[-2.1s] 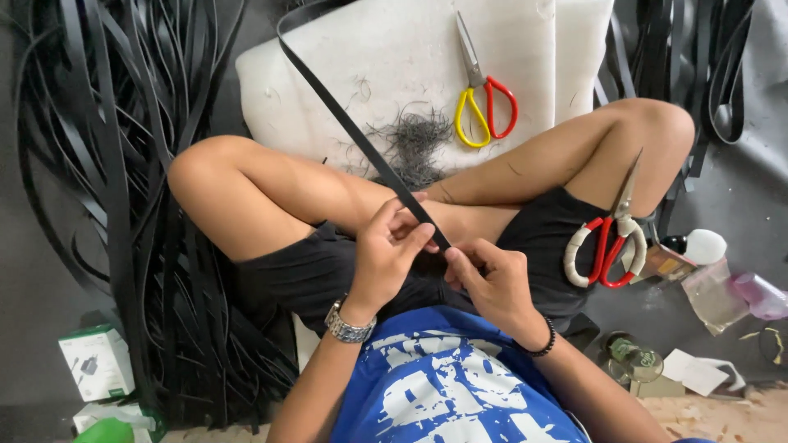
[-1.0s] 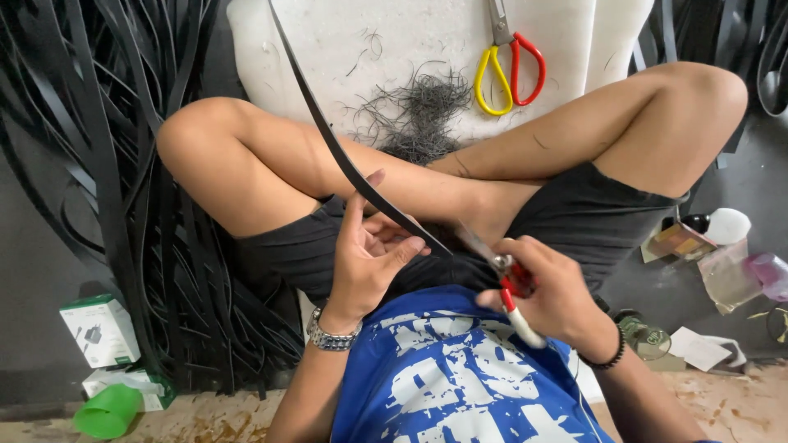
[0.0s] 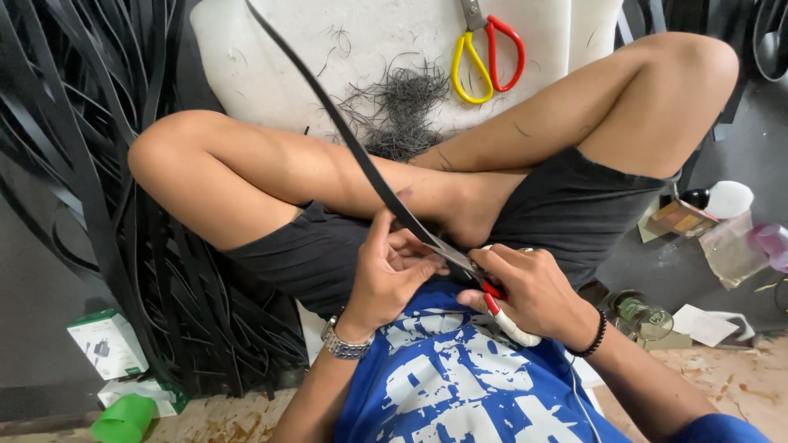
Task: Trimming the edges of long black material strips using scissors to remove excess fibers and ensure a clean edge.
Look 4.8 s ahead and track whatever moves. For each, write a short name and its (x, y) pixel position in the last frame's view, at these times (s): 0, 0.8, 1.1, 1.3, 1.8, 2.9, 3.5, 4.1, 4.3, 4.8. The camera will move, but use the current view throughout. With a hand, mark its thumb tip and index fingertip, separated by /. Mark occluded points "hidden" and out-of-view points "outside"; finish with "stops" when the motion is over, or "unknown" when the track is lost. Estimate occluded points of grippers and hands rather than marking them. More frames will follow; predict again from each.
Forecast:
long black strip: (345, 132) (358, 139) (358, 140) (348, 141) (330, 164) (361, 173) (356, 184) (369, 191) (375, 193) (385, 196)
left hand: (439, 262)/(404, 192) (445, 269)/(411, 196) (452, 271)/(419, 199) (421, 251)/(392, 191) (401, 240)/(358, 181) (429, 256)/(393, 198) (384, 224)/(346, 173) (409, 239)/(374, 193) (413, 243)/(378, 196) (424, 250)/(393, 203)
right hand: (461, 295)/(469, 263) (456, 293)/(463, 270) (455, 276)/(461, 271) (452, 276)/(464, 280) (456, 288)/(451, 267) (456, 266)/(469, 276) (467, 283)/(473, 269) (455, 278)/(465, 272) (455, 277)/(468, 273) (452, 272)/(474, 272)

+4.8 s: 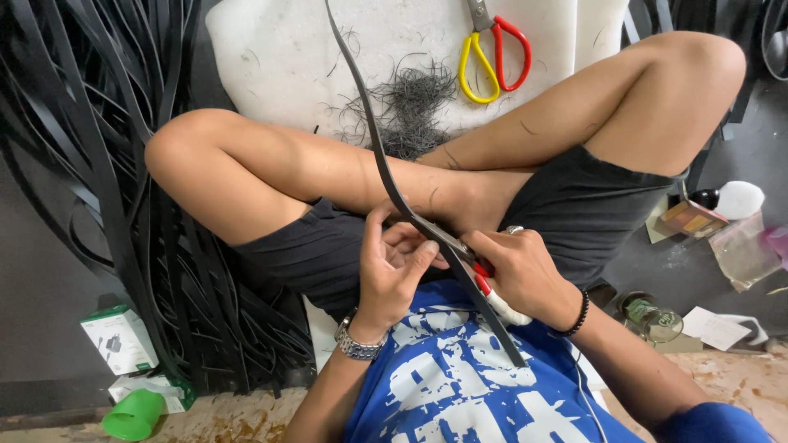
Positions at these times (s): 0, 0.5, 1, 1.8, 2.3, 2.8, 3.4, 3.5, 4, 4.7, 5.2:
long black strip: (393, 192) (392, 190) (376, 183) (401, 195) (418, 193) (387, 188) (406, 202) (403, 203) (377, 185) (403, 185) (400, 195)
scissors with red, white-wrapped handles: (477, 267) (501, 260) (508, 272) (482, 266) (496, 265) (498, 273) (482, 266) (480, 266) (501, 284) (583, 304) (535, 251)
left hand: (431, 245)/(400, 199) (434, 244)/(402, 198) (397, 212)/(378, 181) (429, 235)/(413, 210) (433, 228)/(425, 208) (402, 206)/(394, 190) (432, 237)/(425, 223) (434, 240)/(427, 225) (380, 196)/(376, 182) (393, 187)/(390, 180) (411, 216)/(411, 205)
right hand: (458, 268)/(480, 268) (468, 256)/(486, 272) (482, 270)/(493, 263) (471, 267)/(489, 268) (465, 264)/(484, 274) (480, 277)/(493, 266) (468, 267)/(481, 261) (468, 267)/(484, 265) (476, 282)/(479, 280) (553, 305)/(566, 292) (513, 256)/(527, 230)

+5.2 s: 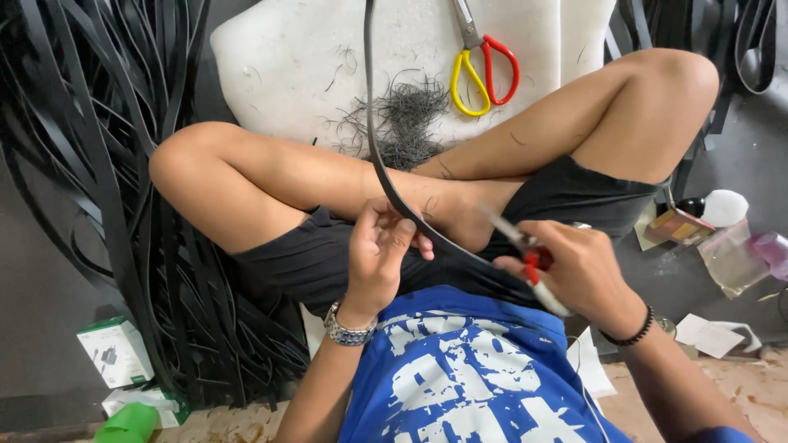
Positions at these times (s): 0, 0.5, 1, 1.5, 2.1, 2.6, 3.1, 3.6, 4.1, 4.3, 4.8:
long black strip: (396, 201) (392, 202) (402, 205) (408, 204) (397, 201) (403, 207) (408, 206) (400, 199) (411, 204) stops
scissors with red, white-wrapped handles: (528, 255) (484, 274) (481, 270) (486, 273) (493, 277) (482, 276) (482, 274) (497, 282) (482, 272) (482, 273) (496, 262)
left hand: (408, 221)/(407, 210) (409, 227)/(410, 218) (425, 238)/(425, 228) (421, 234)/(423, 223) (407, 216)/(404, 208) (417, 230)/(417, 221) (428, 240)/(428, 232) (403, 215)/(406, 207) (426, 233)/(426, 225) (427, 238)/(426, 230) (434, 243)/(434, 234)
right hand: (507, 259)/(520, 234) (470, 276)/(483, 271) (466, 268)/(479, 264) (457, 273)/(473, 281) (477, 283)/(491, 274) (469, 278)/(487, 275) (471, 274)/(484, 272) (467, 273)/(477, 288) (469, 272)/(484, 270) (472, 275)/(486, 272) (467, 260)/(486, 273)

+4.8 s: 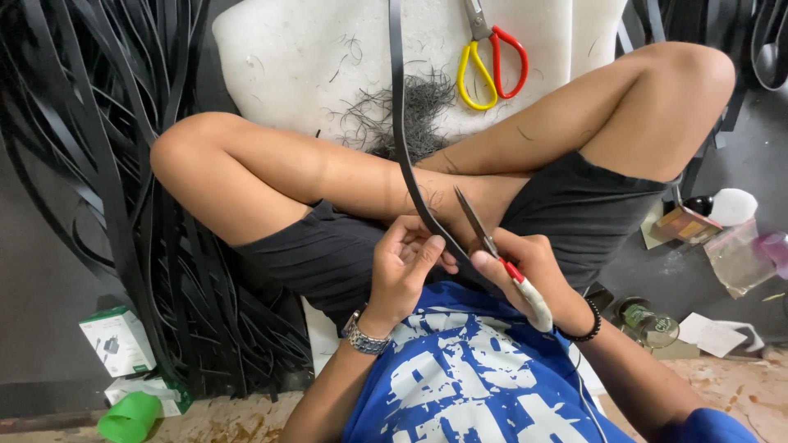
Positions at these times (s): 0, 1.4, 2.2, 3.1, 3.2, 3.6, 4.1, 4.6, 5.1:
long black strip: (417, 202) (405, 204) (390, 189) (396, 167) (401, 168) (412, 179) (418, 181) (421, 161) (425, 169)
scissors with red, white-wrapped handles: (501, 260) (483, 268) (505, 271) (487, 245) (486, 242) (488, 237) (498, 234) (518, 240) (506, 244)
left hand: (438, 239)/(438, 230) (430, 234)/(424, 223) (401, 208)/(398, 195) (416, 195)/(412, 186) (418, 193)/(414, 185) (426, 197)/(423, 188) (435, 201)/(432, 194) (423, 169)/(421, 159) (440, 189)/(430, 179)
right hand: (472, 257)/(491, 270) (469, 272)/(482, 270) (480, 266)/(491, 262) (475, 250)/(493, 249) (477, 243)/(493, 243) (478, 238)/(493, 239) (473, 231)/(497, 238) (490, 236)/(509, 250) (489, 246)/(504, 242)

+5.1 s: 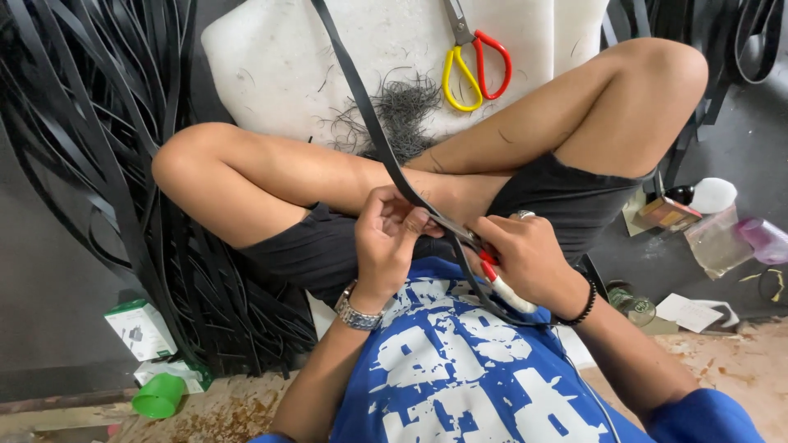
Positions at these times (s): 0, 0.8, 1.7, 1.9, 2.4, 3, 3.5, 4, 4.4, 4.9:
long black strip: (406, 190) (397, 192) (386, 186) (378, 187) (380, 190) (387, 192) (374, 190) stops
scissors with red, white-wrapped handles: (483, 252) (476, 249) (490, 250) (480, 258) (466, 256) (472, 246) (468, 247) (459, 250) (459, 250) (461, 257)
left hand: (420, 208)/(411, 197) (421, 223)/(414, 212) (391, 202)/(389, 189) (387, 202)/(385, 192) (402, 217)/(399, 208) (411, 222)/(407, 211) (389, 209)/(380, 196) (406, 221)/(394, 202) (412, 226)/(401, 209) (385, 207)/(379, 192)
right hand: (467, 254)/(481, 250) (459, 248)/(480, 250) (460, 250)/(470, 264) (458, 259)/(471, 252) (456, 259)/(466, 256) (443, 243)/(459, 259) (444, 245)/(462, 243) (447, 252)/(463, 250) (445, 250)/(464, 250) (433, 250)/(448, 259)

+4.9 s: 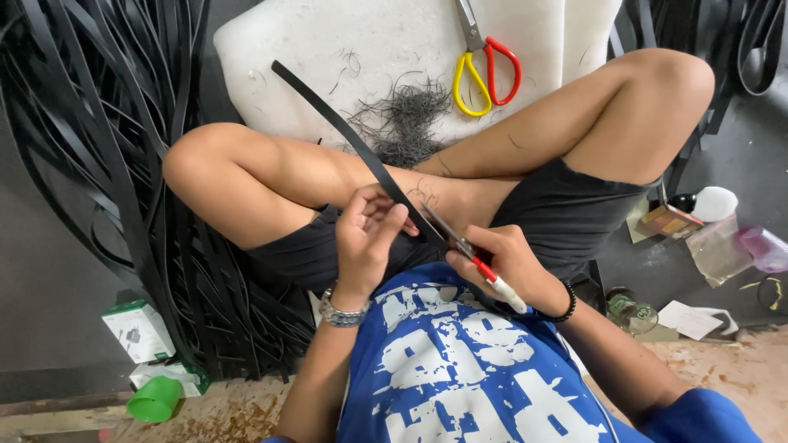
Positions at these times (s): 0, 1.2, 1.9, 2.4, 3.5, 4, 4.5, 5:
long black strip: (393, 190) (388, 192) (370, 190) (381, 198) (397, 200) (369, 203) (369, 207) (375, 208)
left hand: (400, 209)/(394, 195) (422, 226)/(414, 217) (389, 208)/(382, 197) (410, 222)/(403, 211) (407, 220)/(404, 209) (402, 217)/(390, 207) (402, 219)/(391, 211) (407, 220)/(398, 214)
right hand: (448, 252)/(462, 262) (458, 248)/(475, 254) (460, 265)/(484, 260) (461, 257)/(475, 258) (452, 257)/(462, 261) (448, 260)/(462, 251) (454, 260)/(464, 253) (455, 261)/(464, 254)

